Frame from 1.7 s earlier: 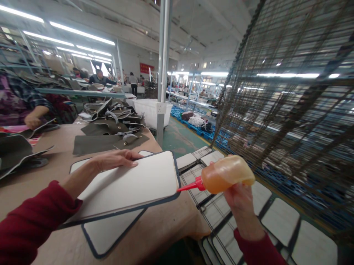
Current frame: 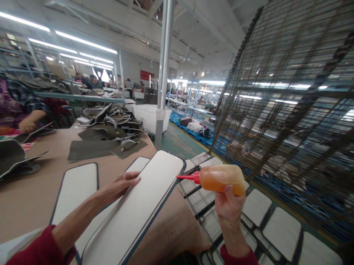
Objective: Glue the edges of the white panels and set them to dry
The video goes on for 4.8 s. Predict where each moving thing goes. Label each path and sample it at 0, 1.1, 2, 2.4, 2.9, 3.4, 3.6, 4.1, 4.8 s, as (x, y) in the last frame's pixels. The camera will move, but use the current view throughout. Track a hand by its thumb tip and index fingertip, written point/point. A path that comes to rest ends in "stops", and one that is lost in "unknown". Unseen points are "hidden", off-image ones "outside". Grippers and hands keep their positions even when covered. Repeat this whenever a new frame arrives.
glue squeeze bottle with red nozzle: (220, 180) (208, 182) (204, 185) (204, 188) (202, 193) (202, 197) (202, 197) (205, 197) (200, 150)
white panel with dark border: (137, 206) (138, 211) (140, 207) (144, 200) (145, 189) (145, 183) (143, 182) (141, 177) (151, 187)
left hand: (145, 180)/(150, 178) (145, 176)/(149, 177) (148, 173)/(147, 175) (148, 169)/(148, 171) (146, 163)/(147, 165) (145, 162)/(146, 161) (144, 161)/(144, 160) (136, 160)/(138, 160) (151, 162)/(151, 160)
right hand: (226, 182)/(231, 174) (214, 184)/(218, 172) (211, 187)/(214, 171) (210, 191)/(212, 174) (209, 196)/(211, 178) (208, 199)/(209, 181) (208, 198)/(209, 180) (210, 200)/(215, 185) (205, 150)/(211, 145)

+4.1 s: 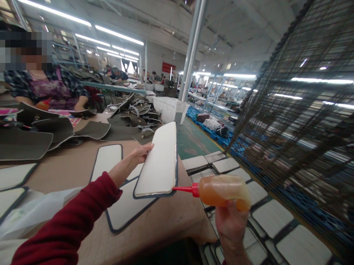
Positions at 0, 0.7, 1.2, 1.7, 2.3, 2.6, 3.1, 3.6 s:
glue squeeze bottle with red nozzle: (221, 191) (222, 145) (202, 184) (207, 173) (191, 183) (221, 155) (221, 166) (220, 169)
white panel with dark border: (159, 162) (169, 172) (172, 168) (169, 176) (168, 173) (168, 176) (169, 177) (176, 179)
left hand: (156, 146)/(157, 147) (171, 149)/(170, 148) (172, 149)/(173, 144) (175, 154)/(176, 151) (172, 153)/(173, 149) (173, 154)/(175, 151) (173, 155)/(174, 151) (180, 159)/(181, 155)
right hand: (228, 195)/(233, 182) (229, 145)/(234, 142) (210, 185)/(216, 172) (212, 177)/(218, 165) (200, 184)/(206, 169) (227, 158)/(232, 153) (227, 168)/(232, 164) (224, 174)/(231, 169)

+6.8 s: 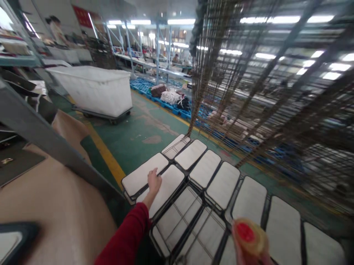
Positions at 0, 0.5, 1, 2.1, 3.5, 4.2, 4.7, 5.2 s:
glue squeeze bottle with red nozzle: (250, 239) outside outside hidden hidden hidden hidden hidden
white panel with dark border: (10, 247) (10, 247) outside outside outside outside outside outside
left hand: (158, 175)/(158, 168) outside unknown
right hand: (261, 229)/(247, 221) outside outside unknown

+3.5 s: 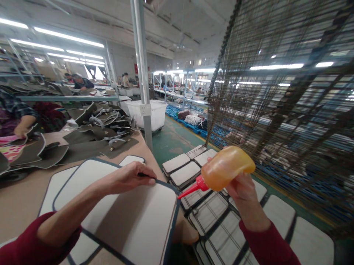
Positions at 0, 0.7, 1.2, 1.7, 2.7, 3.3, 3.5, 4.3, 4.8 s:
glue squeeze bottle with red nozzle: (225, 169) (216, 160) (212, 159) (209, 162) (206, 171) (205, 174) (206, 174) (211, 172) (209, 170)
white panel with dark border: (122, 217) (117, 213) (113, 215) (117, 219) (118, 216) (117, 213) (117, 212) (117, 212) (128, 210)
left hand: (155, 182)/(154, 187) (150, 177)/(148, 183) (146, 176)/(141, 183) (146, 174)/(140, 181) (144, 175)/(140, 179) (141, 171)/(137, 178) (140, 170)/(137, 176) (137, 168)/(136, 170) (139, 169)/(135, 171)
right hand: (236, 168)/(229, 150) (225, 162)/(222, 151) (221, 161)/(219, 149) (216, 163)/(217, 150) (214, 173)/(212, 153) (212, 174)/(208, 154) (213, 175)/(209, 153) (216, 174)/(219, 162) (214, 172)/(219, 163)

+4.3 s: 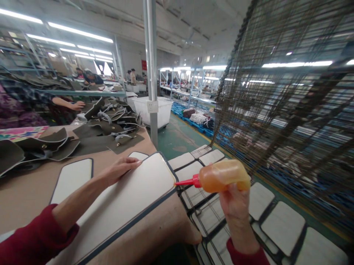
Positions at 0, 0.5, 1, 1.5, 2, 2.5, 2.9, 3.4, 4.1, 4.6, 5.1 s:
glue squeeze bottle with red nozzle: (222, 177) (220, 174) (214, 168) (207, 164) (209, 163) (206, 166) (204, 169) (204, 171) (209, 173) (213, 176) (211, 181)
white panel with dark border: (122, 206) (131, 203) (137, 205) (138, 204) (139, 204) (133, 206) (131, 210) (132, 211) (139, 206) (145, 197) (150, 190)
left hand: (145, 166)/(142, 169) (146, 167)/(142, 169) (144, 167)/(141, 171) (143, 168)/(140, 173) (142, 169)/(138, 174) (140, 169)/(136, 173) (139, 167)/(135, 172) (142, 163)/(137, 168) (150, 154)/(147, 157) unknown
right hand: (228, 180)/(232, 167) (226, 177)/(231, 168) (220, 169)/(225, 161) (212, 163)/(215, 159) (216, 162)/(217, 157) (212, 166)/(213, 161) (211, 168)/(211, 161) (211, 172)/(211, 161) (216, 175)/(215, 164) (220, 179)/(220, 164) (219, 185)/(218, 167)

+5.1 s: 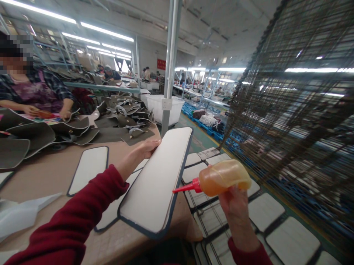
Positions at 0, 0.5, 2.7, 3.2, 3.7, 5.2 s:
glue squeeze bottle with red nozzle: (222, 178) (219, 180) (213, 184) (202, 184) (227, 168) (180, 179)
white panel with dark border: (159, 180) (159, 175) hidden hidden (150, 159) hidden
right hand: (231, 182)/(230, 166) (227, 183)/(226, 167) (217, 186)/(224, 179) (207, 186)/(216, 177) (235, 169)/(236, 162) (190, 177)/(183, 173)

